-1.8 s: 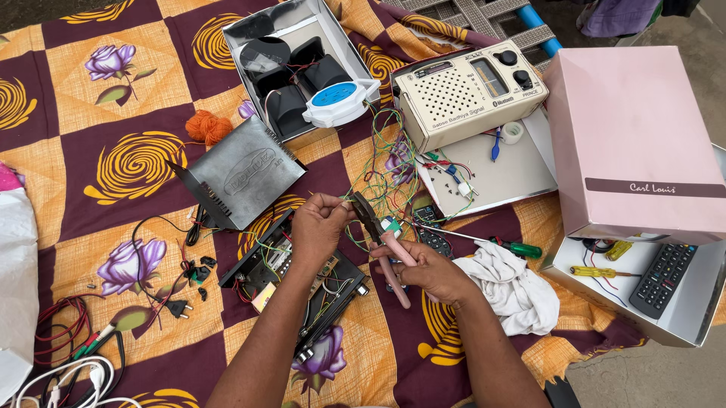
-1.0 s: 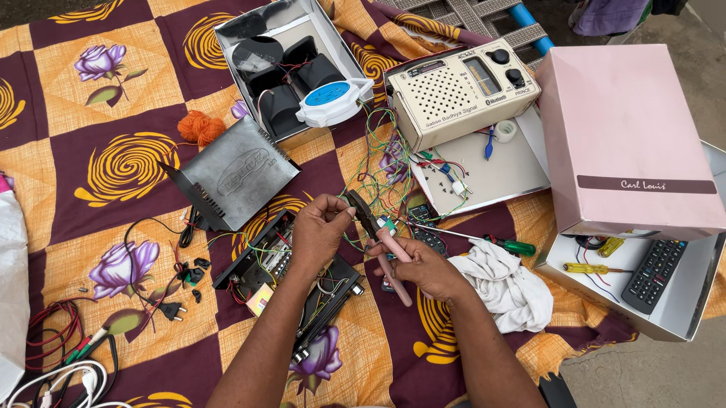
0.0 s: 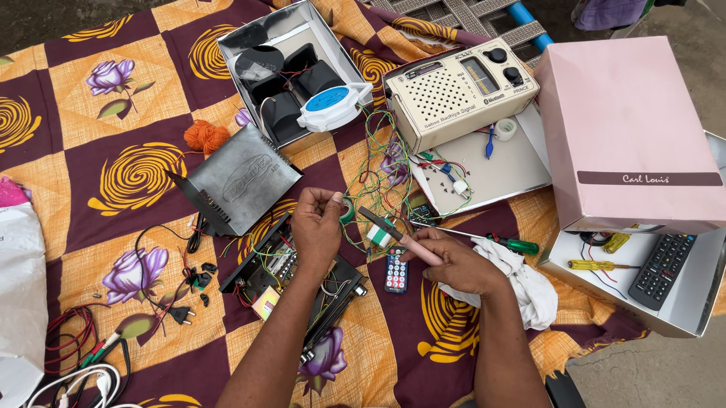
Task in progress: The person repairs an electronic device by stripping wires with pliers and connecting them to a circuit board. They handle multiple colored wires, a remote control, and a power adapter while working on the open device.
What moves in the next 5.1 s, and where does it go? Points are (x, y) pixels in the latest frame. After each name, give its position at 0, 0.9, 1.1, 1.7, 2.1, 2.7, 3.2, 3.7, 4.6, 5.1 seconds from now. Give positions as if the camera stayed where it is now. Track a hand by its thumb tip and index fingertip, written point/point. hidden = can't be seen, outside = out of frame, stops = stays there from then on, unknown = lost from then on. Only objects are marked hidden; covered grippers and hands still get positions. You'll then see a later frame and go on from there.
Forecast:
pink-handled pliers: (399, 236) (376, 201) (379, 194) (382, 194) (389, 207) (380, 239) (375, 232) (376, 229) (380, 240) (378, 234)
green and yellow twisted wire: (263, 252) (358, 223) (363, 223) (369, 225) (265, 253) (253, 257) stops
left hand: (339, 194)/(336, 200) (359, 217)/(357, 220) (362, 225)/(360, 223) (369, 225)/(365, 219) (339, 198)/(335, 202) (326, 189)/(325, 193) (335, 201)/(333, 205) (349, 217)/(347, 203) (338, 203)/(341, 206) (334, 204)/(333, 201)
right hand: (428, 278)/(405, 254) (373, 223)/(376, 207) (374, 219)/(376, 209) (379, 218)/(379, 215) (391, 246)/(386, 236) (408, 280)/(382, 261) (395, 271)/(373, 249) (393, 268)/(375, 251) (402, 275)/(382, 262) (402, 272)/(387, 264)

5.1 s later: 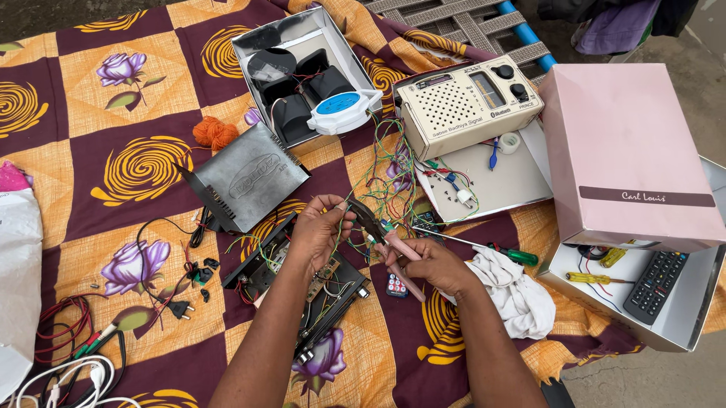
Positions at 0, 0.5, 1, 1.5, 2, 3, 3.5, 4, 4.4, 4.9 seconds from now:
left hand: (343, 206)/(341, 203) (353, 211)/(350, 210) (355, 210)/(350, 210) (357, 214)/(358, 216) (352, 213)/(355, 214) (351, 207)/(353, 208) (352, 209)/(355, 209) (350, 209)/(353, 209) (344, 207)/(350, 208) (344, 207)/(336, 192)
right hand: (407, 275)/(392, 266) (400, 272)/(381, 261) (396, 270)/(375, 239) (395, 270)/(374, 243) (397, 272)/(378, 257) (395, 273)/(378, 248) (379, 253)/(373, 261) (384, 264)/(376, 243) (391, 272)/(376, 259) (392, 276)/(370, 258)

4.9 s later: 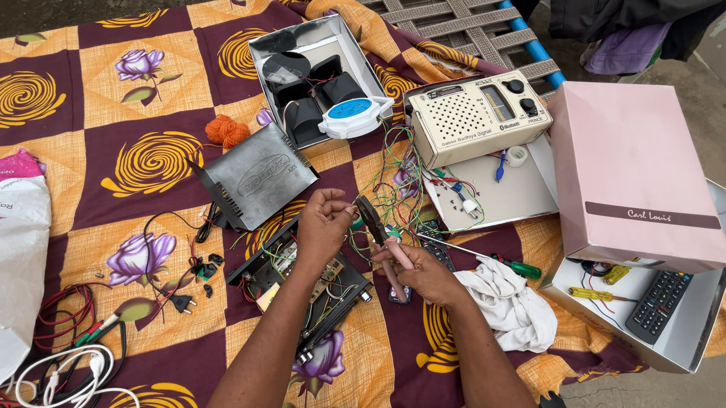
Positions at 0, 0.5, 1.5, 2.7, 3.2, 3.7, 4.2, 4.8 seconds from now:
pink-handled pliers: (383, 240) (382, 240) (383, 235) (384, 235) (393, 227) (393, 236) (400, 234) (387, 251)
green and yellow twisted wire: (270, 249) (270, 255) (272, 248) (272, 249) (272, 256) (219, 268) (92, 314) (150, 375)
left hand: (352, 209)/(344, 194) (344, 203)/(329, 185) (358, 209)/(341, 192) (358, 209)/(338, 191) (352, 211)/(333, 195) (299, 221)/(276, 194) (21, 309)/(8, 312) (248, 329)/(242, 335)
right hand: (396, 279)/(375, 260) (396, 282)/(373, 259) (393, 274)/(375, 257) (377, 268)/(373, 250) (392, 252)/(402, 243) (404, 264)/(409, 247) (404, 268)/(412, 254) (400, 283)/(403, 261)

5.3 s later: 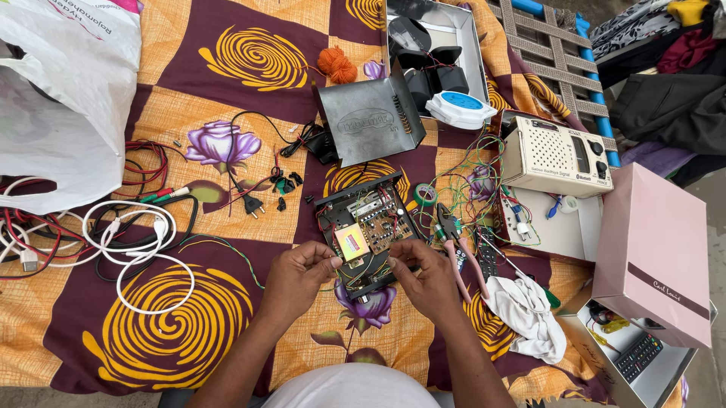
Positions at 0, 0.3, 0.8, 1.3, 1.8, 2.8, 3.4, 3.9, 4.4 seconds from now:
green and yellow twisted wire: (247, 261) (251, 262) (240, 268) (236, 278) (237, 276) (236, 275) (240, 273) (241, 270) (263, 268)
left hand: (338, 261)/(336, 264) (346, 266)/(349, 269) (332, 248)/(332, 264) (313, 237)/(314, 256) (337, 264)/(338, 251) (330, 268)/(341, 259) (334, 264)/(332, 261) (335, 270)/(334, 277) (307, 198)/(308, 196)
right hand: (389, 260)/(391, 248) (348, 271)/(349, 254) (346, 286)/(351, 278) (345, 288)/(351, 280) (356, 272)/(358, 266) (355, 271)/(353, 261) (350, 279)/(349, 267) (350, 276)/(347, 264) (390, 196)/(386, 184)

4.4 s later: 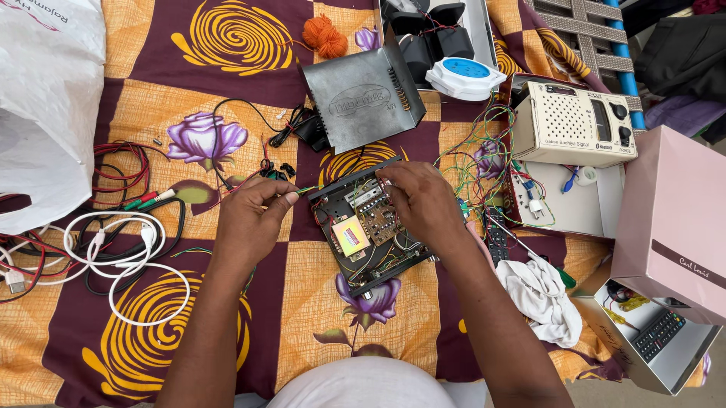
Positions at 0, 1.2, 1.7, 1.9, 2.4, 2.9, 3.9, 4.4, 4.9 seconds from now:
green and yellow twisted wire: (250, 278) (235, 262) (235, 259) (228, 249) (246, 255) (243, 256) (261, 218) (259, 228) (262, 245)
open black amplifier with circuit board: (370, 226) (374, 236) (374, 244) (375, 244) (370, 240) (369, 237) (367, 233) (362, 223) (356, 242)
left hand: (293, 197)/(294, 193) (316, 191)/(317, 195) (324, 200)/(327, 199) (329, 198)/(331, 198) (323, 191)/(328, 186) (323, 189)/(330, 186) (324, 174)/(326, 170) (318, 179)/(319, 178) (320, 192)/(317, 193)
right hand: (385, 189)/(380, 175) (372, 202)/(351, 188) (371, 217)/(356, 208) (372, 220)/(358, 211) (362, 226)/(352, 212) (360, 221)/(350, 206) (349, 186)/(336, 179) (379, 185)/(376, 169) (360, 180)/(356, 178)

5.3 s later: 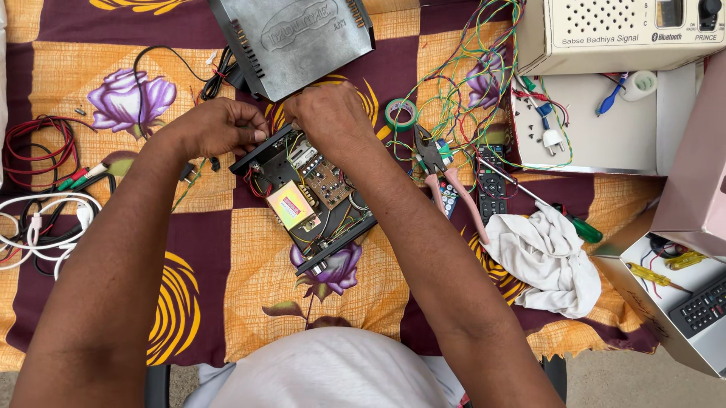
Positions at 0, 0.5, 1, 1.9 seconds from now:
green and yellow twisted wire: (185, 192) (185, 196) (211, 214) (232, 215)
left hand: (264, 137)/(265, 141) (255, 130)/(255, 133) (245, 117)/(248, 122) (248, 118)/(253, 122)
right hand: (298, 119)/(300, 119) (297, 110)/(294, 113) (295, 105)/(289, 106) (299, 114)/(286, 110)

